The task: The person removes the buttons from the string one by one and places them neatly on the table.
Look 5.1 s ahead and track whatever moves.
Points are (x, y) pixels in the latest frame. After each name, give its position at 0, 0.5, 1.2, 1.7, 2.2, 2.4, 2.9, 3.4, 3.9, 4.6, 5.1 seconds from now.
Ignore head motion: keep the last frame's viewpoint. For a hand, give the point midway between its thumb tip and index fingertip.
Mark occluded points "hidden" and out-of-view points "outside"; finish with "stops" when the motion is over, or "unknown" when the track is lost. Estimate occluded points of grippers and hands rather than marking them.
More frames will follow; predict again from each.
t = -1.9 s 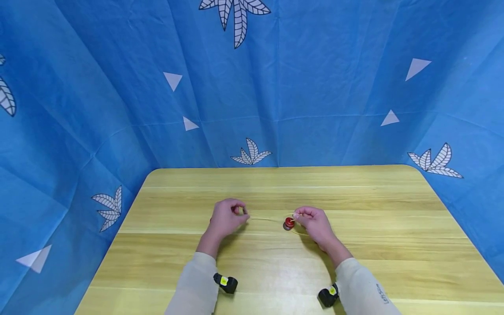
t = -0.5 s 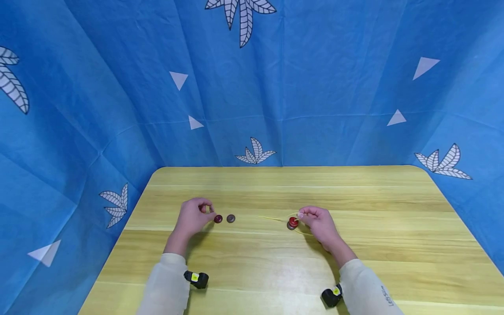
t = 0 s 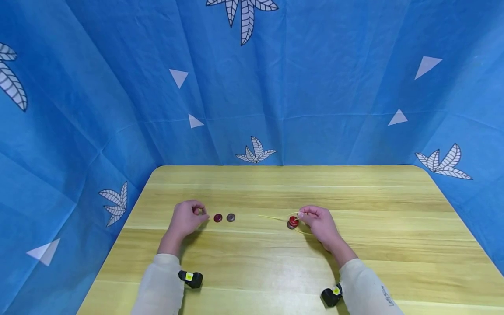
left hand: (210, 213) (209, 216) (209, 216) (209, 214) (221, 201) (229, 197) (244, 195) (256, 196) (268, 200) (286, 209) (294, 214)

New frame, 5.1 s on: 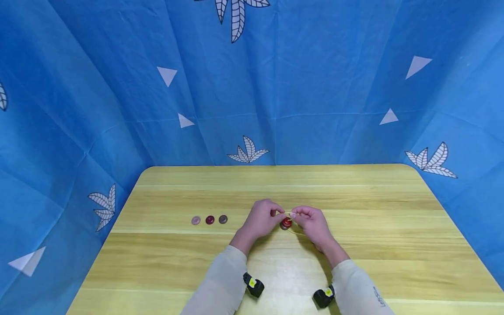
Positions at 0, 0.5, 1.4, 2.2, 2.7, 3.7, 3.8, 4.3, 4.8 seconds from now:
bright red button: (287, 221) (287, 221) (280, 215) (278, 216) (278, 214) (278, 217) (278, 219) (280, 223) (280, 223)
yellow string with buttons: (286, 223) (286, 223) (280, 216) (279, 218) (280, 215) (280, 218) stops
left hand: (287, 214) (285, 211) (281, 203) (284, 202) (272, 201) (256, 219) (257, 221) (267, 221) (277, 223)
right hand: (292, 215) (291, 214) (282, 217) stops

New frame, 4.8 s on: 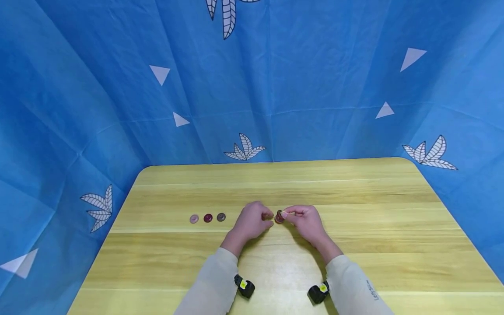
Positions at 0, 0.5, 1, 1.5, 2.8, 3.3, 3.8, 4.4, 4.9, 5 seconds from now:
bright red button: (278, 220) (278, 219) (273, 217) (269, 214) (268, 215) (264, 214) (260, 213) (251, 210) (243, 209) (242, 209)
left hand: (275, 219) (274, 221) (268, 213) (266, 210) (272, 216) (269, 215) (264, 214) (254, 211) (248, 209) (247, 209)

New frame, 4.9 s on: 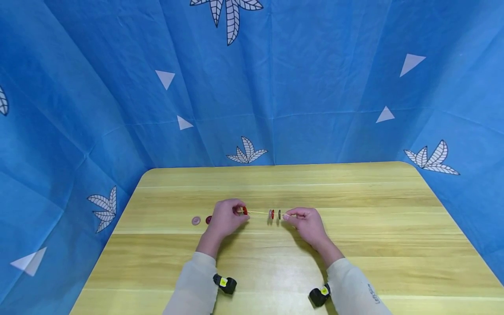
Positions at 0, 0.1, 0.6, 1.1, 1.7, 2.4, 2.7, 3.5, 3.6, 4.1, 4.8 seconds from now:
bright red button: (245, 211) (243, 211) (236, 209) (229, 208) (222, 209) (215, 213) (213, 219) (216, 228) (217, 229) (221, 231) (221, 232)
left hand: (250, 211) (248, 212) (241, 211) (234, 210) (227, 211) (221, 215) (219, 220) (221, 229) (222, 230) (226, 231) (227, 230)

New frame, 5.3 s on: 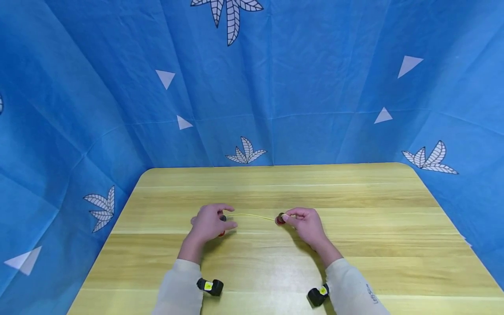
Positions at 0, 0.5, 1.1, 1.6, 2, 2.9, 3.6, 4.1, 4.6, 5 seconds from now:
gray-brown button: hidden hidden hidden hidden hidden (270, 217) (267, 214) (266, 214) (262, 214) (256, 213)
left hand: (238, 216) (255, 209) (271, 215) (276, 218) (276, 219) (268, 212) (270, 215) (271, 216) (265, 215) (260, 215)

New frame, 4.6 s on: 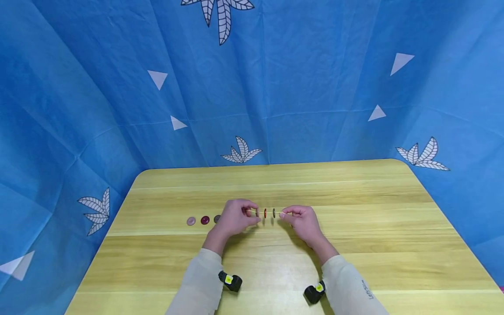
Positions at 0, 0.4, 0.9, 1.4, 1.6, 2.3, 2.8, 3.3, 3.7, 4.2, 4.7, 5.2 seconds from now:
gray-brown button: (257, 213) (251, 212) (245, 213) (239, 213) (237, 212) (229, 212) (225, 212) (220, 213) (214, 213) (206, 217) (202, 226) (202, 230)
left hand: (261, 214) (256, 214) (249, 215) (245, 213) (242, 214) (235, 213) (230, 213) (225, 215) (221, 215) (211, 218) (207, 226) (207, 233)

